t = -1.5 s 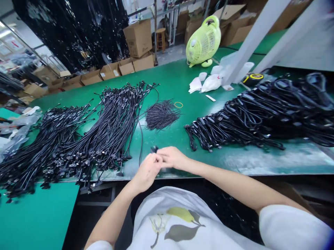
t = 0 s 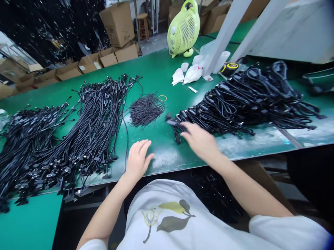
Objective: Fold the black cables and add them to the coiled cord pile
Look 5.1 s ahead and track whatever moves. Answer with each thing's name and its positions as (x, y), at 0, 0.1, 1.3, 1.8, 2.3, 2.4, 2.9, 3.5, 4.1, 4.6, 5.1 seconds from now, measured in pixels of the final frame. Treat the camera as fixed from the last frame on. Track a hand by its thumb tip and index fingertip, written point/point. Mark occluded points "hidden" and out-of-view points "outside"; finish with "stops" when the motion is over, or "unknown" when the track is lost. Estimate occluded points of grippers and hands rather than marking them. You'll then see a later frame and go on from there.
black cable: (176, 124) (199, 110) hidden hidden hidden hidden hidden hidden hidden hidden hidden
black cable: (126, 128) (126, 128) (88, 114) (53, 136) (117, 147) (113, 144) (112, 145) (125, 151) (128, 143) (134, 153) (135, 145)
left hand: (152, 154)/(152, 142) (149, 153)/(147, 141) (59, 144)/(70, 136) outside (94, 156)/(106, 158) (93, 154)/(105, 154) (85, 158)/(93, 158) (123, 152)/(130, 152) (115, 144)/(123, 154) (124, 152)/(132, 153) (126, 151)/(136, 153)
right hand: (184, 133)/(183, 125) (198, 122)/(200, 112) (98, 90)/(99, 93) (107, 106)/(111, 101) (140, 144)/(143, 142) (146, 135)/(145, 134) (156, 119)/(154, 120) (123, 152)/(126, 151) (137, 134)/(138, 145) (130, 145)/(129, 145) (136, 132)/(139, 140)

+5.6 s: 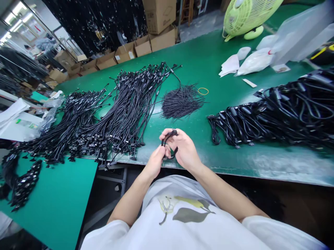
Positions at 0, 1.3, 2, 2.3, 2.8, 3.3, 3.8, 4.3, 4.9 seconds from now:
black cable: (170, 143) (181, 156) (173, 154) (172, 153) (162, 138) (161, 133) (172, 135) (174, 138) (167, 136)
black twist tie: hidden hidden hidden hidden hidden (196, 104) (173, 141) (169, 142) (166, 139)
left hand: (166, 147)/(168, 157) (184, 157)/(185, 162) (172, 154)/(171, 161) (172, 154)/(171, 158) (162, 142)/(164, 148) (162, 136)/(162, 143) (171, 139)/(176, 135) (171, 145)/(175, 141) (163, 134)/(172, 136)
right hand: (176, 131)/(169, 134) (176, 131)/(174, 137) (175, 155)/(179, 156) (174, 151)/(178, 154) (189, 113)/(189, 114) (199, 106)/(200, 106) (180, 143)/(178, 145) (173, 153)/(171, 152) (168, 141)/(170, 145)

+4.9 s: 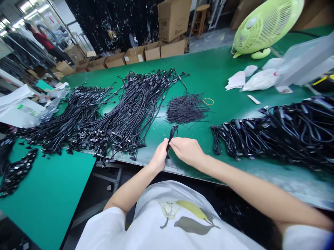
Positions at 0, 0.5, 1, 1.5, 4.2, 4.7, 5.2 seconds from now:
black cable: (171, 140) (170, 151) (176, 144) (178, 148) hidden hidden hidden
pile of coiled black cords: (282, 134) (282, 134) (282, 134) (282, 134) outside outside (303, 136)
black twist tie: (170, 142) (170, 150) hidden hidden hidden hidden hidden
left hand: (167, 137)/(176, 140) (164, 138)/(181, 153) (167, 143)/(181, 155) (181, 153)/(185, 150) unknown
right hand: (172, 144)/(173, 148) (174, 148)/(176, 155) (178, 148)/(178, 154) (175, 151)/(178, 160) outside unknown

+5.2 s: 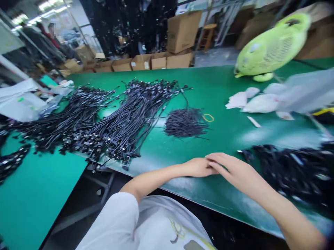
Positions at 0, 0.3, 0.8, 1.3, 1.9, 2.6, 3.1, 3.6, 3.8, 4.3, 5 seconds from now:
black cable: hidden hidden (126, 129) (126, 102) (154, 147) (164, 160) (163, 158) (162, 157) (166, 165) (170, 176) (177, 175)
left hand: (209, 168)/(210, 165) (132, 138)/(132, 131) (125, 134)/(129, 134) (71, 149)/(71, 155) (137, 162)/(143, 167) (158, 156)/(162, 163) (148, 148)/(154, 157) (152, 151)/(156, 162) (159, 160)/(160, 172) (174, 193)/(179, 188) (176, 178)/(173, 186)
right hand: (211, 163)/(205, 160) (151, 133)/(148, 132) (128, 120)/(128, 120) (171, 64)/(171, 66) (164, 138)/(171, 137) (168, 154)/(170, 149) (177, 151)/(173, 158) (179, 147)/(174, 157) (176, 153)/(170, 156) (163, 159)/(165, 160) (177, 156)/(174, 155)

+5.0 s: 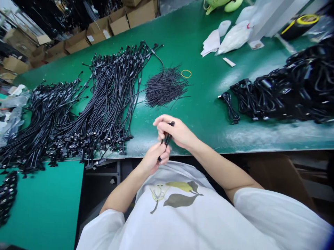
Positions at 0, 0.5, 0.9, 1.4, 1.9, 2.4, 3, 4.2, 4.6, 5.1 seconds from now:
black cable: (166, 140) (167, 149) (168, 145) (157, 127) (166, 124) (169, 127) (164, 124) (161, 138) (167, 128) (233, 97)
black twist tie: hidden hidden hidden (184, 99) (166, 134) hidden hidden (161, 138) hidden hidden
left hand: (167, 143)/(167, 151) (168, 152)/(168, 155) (171, 147)/(170, 153) (158, 132)/(159, 136) (165, 131)/(168, 124) (161, 139)/(158, 126) (162, 138)/(162, 124) unknown
right hand: (160, 123)/(159, 123) (169, 152)/(173, 151) (170, 146)/(175, 146) (189, 98)/(192, 100) (169, 137)/(168, 138) (165, 143)/(165, 141) (164, 132)/(165, 134) (163, 138)/(167, 144) (170, 139)/(172, 144) (233, 108)/(233, 101)

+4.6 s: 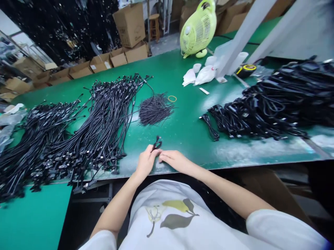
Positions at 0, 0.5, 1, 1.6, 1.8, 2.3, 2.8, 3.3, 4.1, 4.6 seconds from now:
black cable: (157, 146) (208, 120) hidden hidden hidden hidden hidden hidden hidden hidden
black cable: hidden hidden hidden (110, 134) (99, 133) (100, 127) (121, 141) (138, 145) (145, 152) (156, 157)
left hand: (157, 151)/(161, 152) (162, 154)/(162, 144) (107, 144)/(106, 142) (101, 150)/(104, 150) (98, 149)/(100, 145) (64, 156)/(72, 154) (98, 144)/(105, 146) (135, 148)/(141, 152) (144, 157)/(147, 156) (157, 167)/(164, 167)
right hand: (159, 156)/(161, 162) (210, 129)/(209, 122) unknown

